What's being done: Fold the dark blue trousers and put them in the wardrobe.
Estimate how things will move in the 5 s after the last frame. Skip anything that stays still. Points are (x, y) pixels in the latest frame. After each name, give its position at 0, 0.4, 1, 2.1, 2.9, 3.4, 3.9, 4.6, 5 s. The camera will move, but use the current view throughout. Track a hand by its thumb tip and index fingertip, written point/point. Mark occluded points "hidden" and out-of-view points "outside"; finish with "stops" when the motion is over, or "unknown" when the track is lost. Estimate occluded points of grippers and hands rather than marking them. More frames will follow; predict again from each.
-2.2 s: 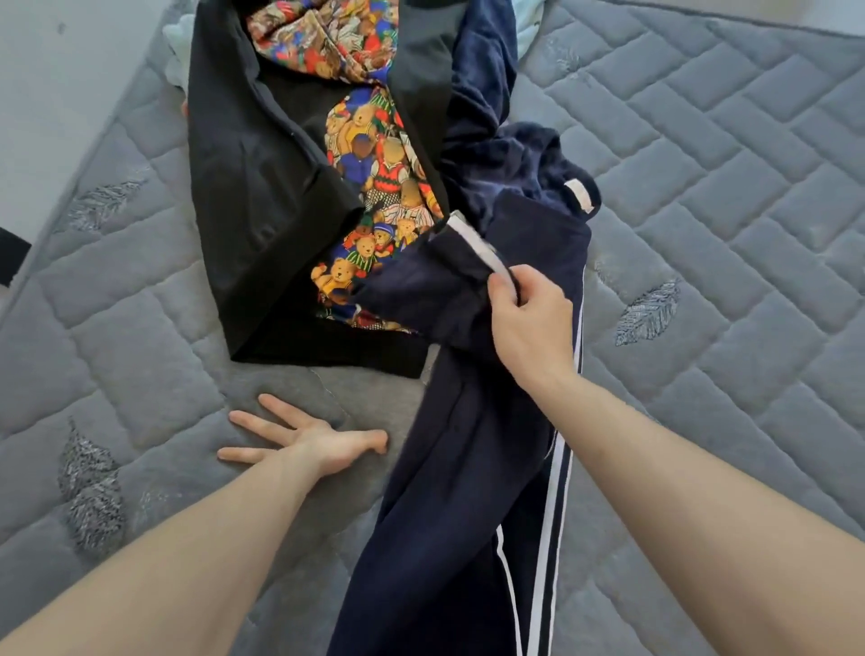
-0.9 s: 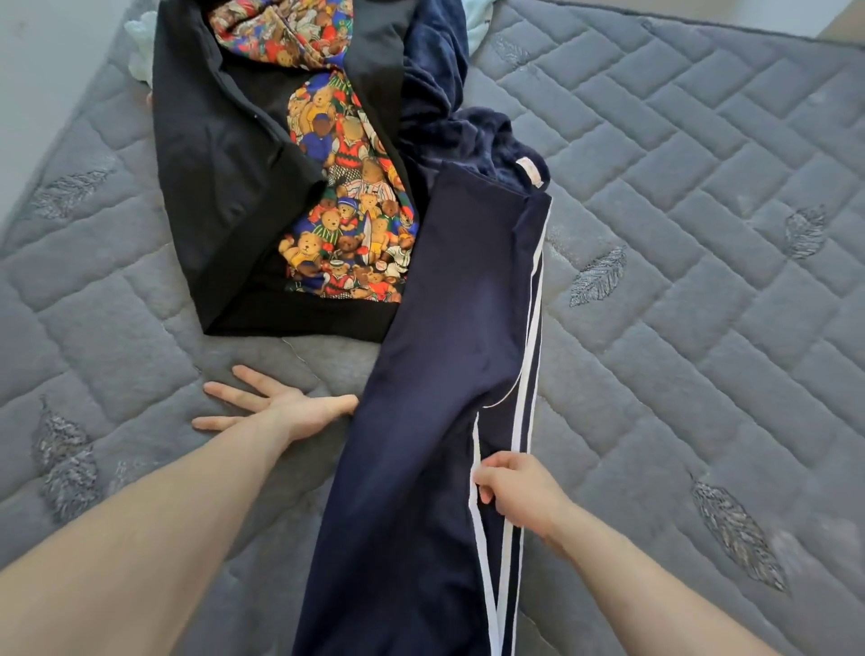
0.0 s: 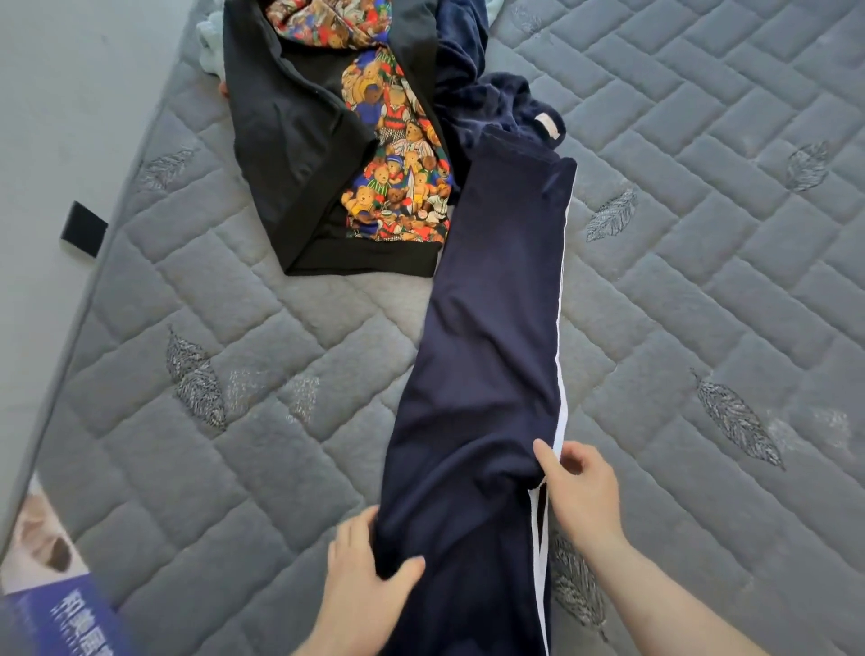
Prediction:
dark blue trousers with white stripes: (480, 419) (479, 456) (483, 439) (491, 427) (510, 335) (496, 343) (500, 377) (483, 595) (517, 525)
left hand: (422, 572)/(384, 514) outside outside outside (445, 286)/(436, 286) (440, 429)/(398, 435) (439, 481)/(432, 491) outside (474, 613)/(450, 567)
right hand: (538, 440)/(552, 469) (532, 483)/(538, 506) outside outside (582, 315)/(575, 320) (539, 431)/(569, 434) (542, 482)/(541, 466) outside (597, 620)/(591, 600)

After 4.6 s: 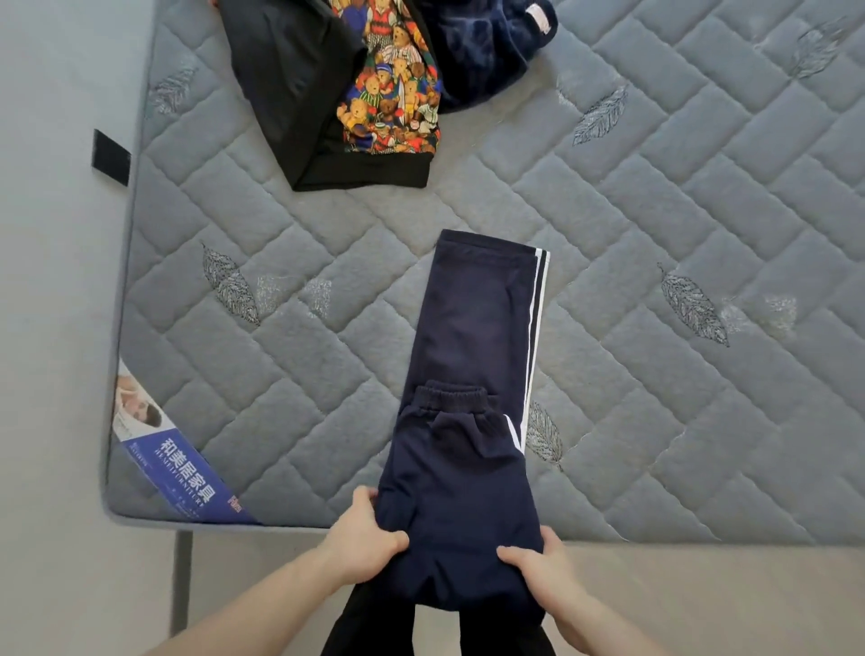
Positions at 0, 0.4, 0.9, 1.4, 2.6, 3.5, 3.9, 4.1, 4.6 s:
dark blue trousers with white stripes: (464, 433) (479, 371) (489, 312) (479, 315) (492, 334) (480, 377) (486, 379) (487, 384) (483, 421)
left hand: (406, 542)/(382, 503) (440, 415)/(429, 396) (449, 249)/(436, 250) (447, 272)/(404, 261) (441, 305)/(463, 286) (416, 423)/(435, 409) (464, 385)/(476, 296) (466, 398)/(476, 327) (501, 375)/(478, 341)
right hand: (497, 558)/(510, 538) (535, 433)/(533, 422) (552, 252)/(562, 260) (527, 284)/(573, 282) (543, 307)/(538, 284) (499, 447)/(505, 422) (506, 410)/(550, 421) (512, 404)/(520, 413) (518, 385)/(545, 375)

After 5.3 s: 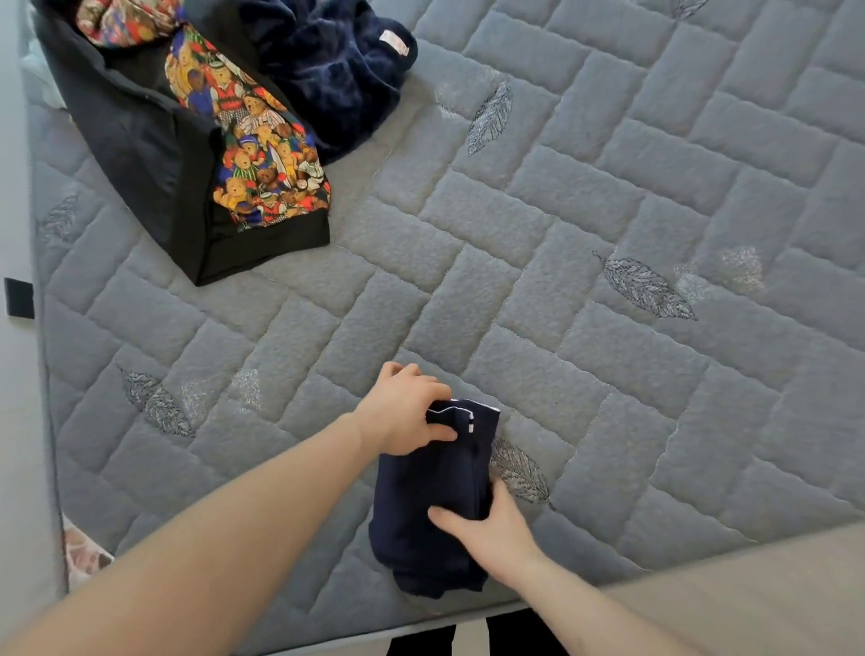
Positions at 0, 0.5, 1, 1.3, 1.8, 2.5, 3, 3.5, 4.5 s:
dark blue trousers with white stripes: (432, 490) (436, 501) (446, 526) outside hidden hidden hidden hidden hidden
left hand: (455, 429)/(433, 413) (468, 459)/(449, 393) (427, 494)/(432, 446) outside unknown
right hand: (427, 512)/(467, 478) (465, 504)/(455, 493) (494, 542)/(512, 537) outside unknown

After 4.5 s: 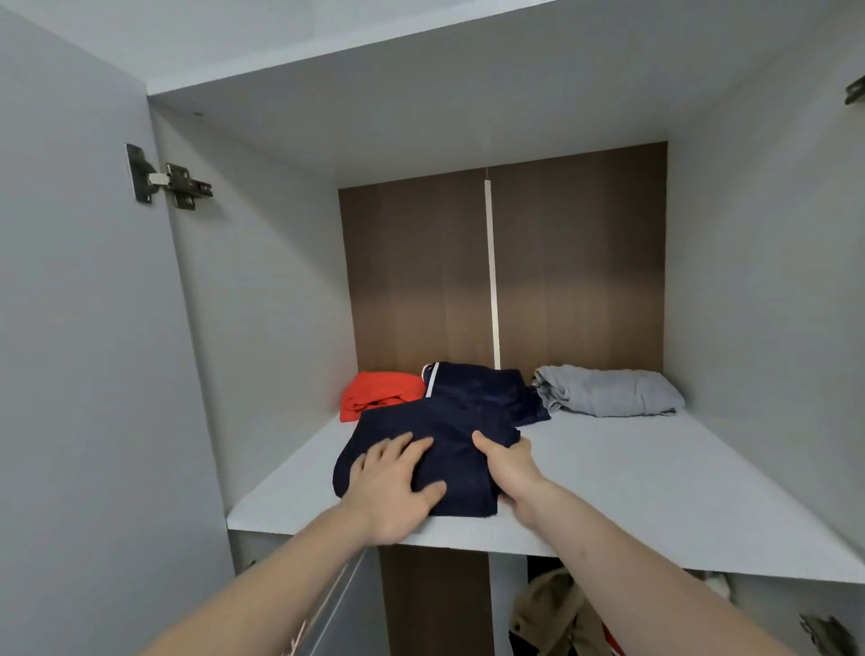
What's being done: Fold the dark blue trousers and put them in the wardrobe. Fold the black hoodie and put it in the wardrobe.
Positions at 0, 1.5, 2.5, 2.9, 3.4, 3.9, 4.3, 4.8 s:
dark blue trousers with white stripes: (430, 450) (358, 415) hidden hidden hidden hidden hidden hidden
left hand: (441, 477)/(430, 430) (360, 431)/(362, 400) unknown
right hand: (470, 433)/(487, 437) (391, 438)/(417, 413) unknown

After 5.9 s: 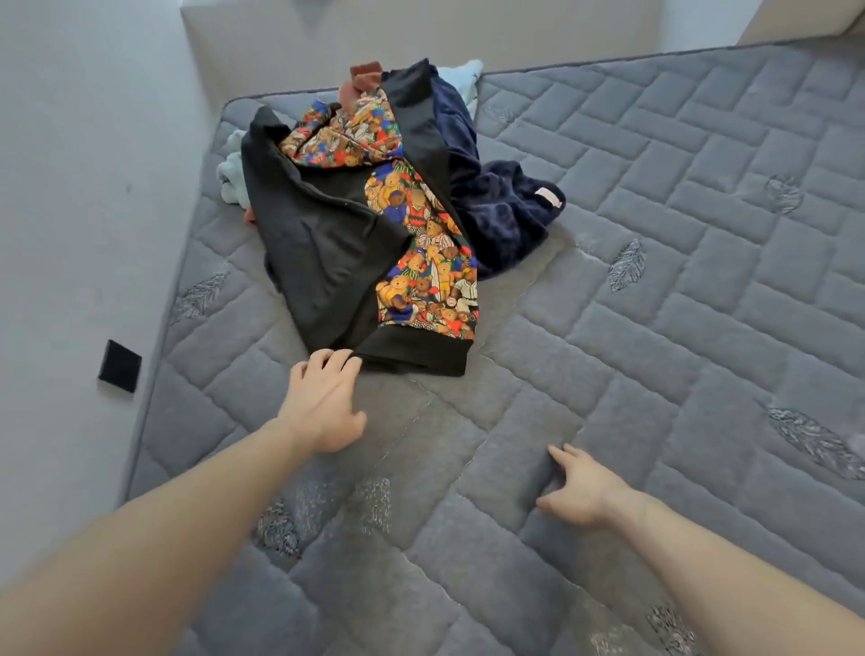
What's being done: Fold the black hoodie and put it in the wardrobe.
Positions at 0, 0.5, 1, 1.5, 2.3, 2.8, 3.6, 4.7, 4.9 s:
black hoodie with teddy bear print: (365, 237) (277, 227) hidden hidden outside (348, 595) hidden (406, 647) (406, 647)
right hand: (537, 497)/(552, 439) outside/(567, 441) unknown

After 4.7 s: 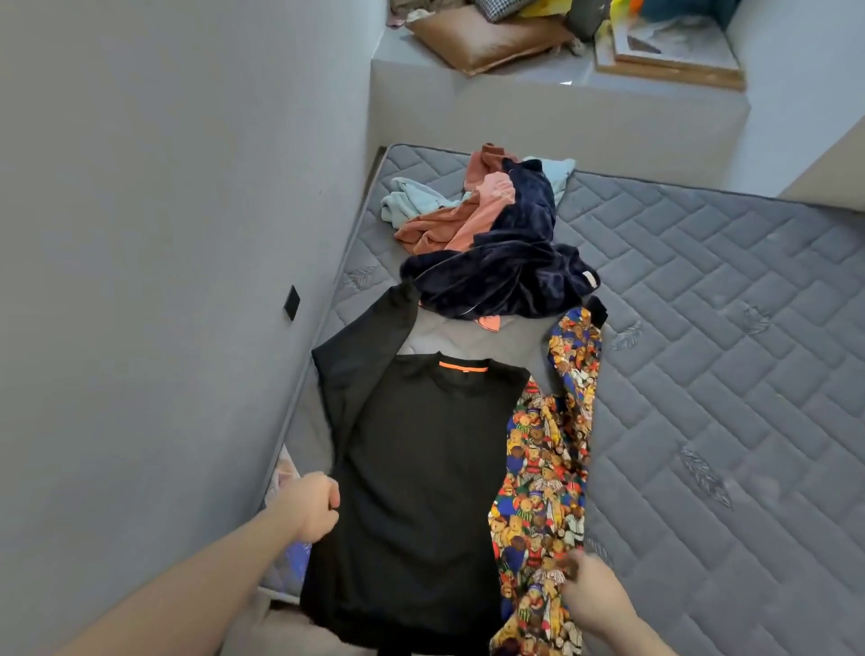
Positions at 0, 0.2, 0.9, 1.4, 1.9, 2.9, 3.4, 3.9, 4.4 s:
black hoodie with teddy bear print: (446, 494) (446, 494) (438, 472) (446, 480) (447, 477) (462, 489) (462, 489) (462, 482) (460, 495)
left hand: (334, 506)/(336, 503) (355, 438)/(351, 418) (367, 372)/(368, 352) (374, 457)/(380, 469) (359, 408)/(330, 390) (421, 471)/(419, 411) stops
right hand: (569, 575)/(554, 559) (523, 504)/(524, 480) (484, 489)/(502, 449) (498, 479)/(504, 455) (432, 473)/(434, 465) (535, 422)/(559, 415) (563, 379)/(583, 391) (525, 431)/(512, 428) (514, 467)/(504, 456)

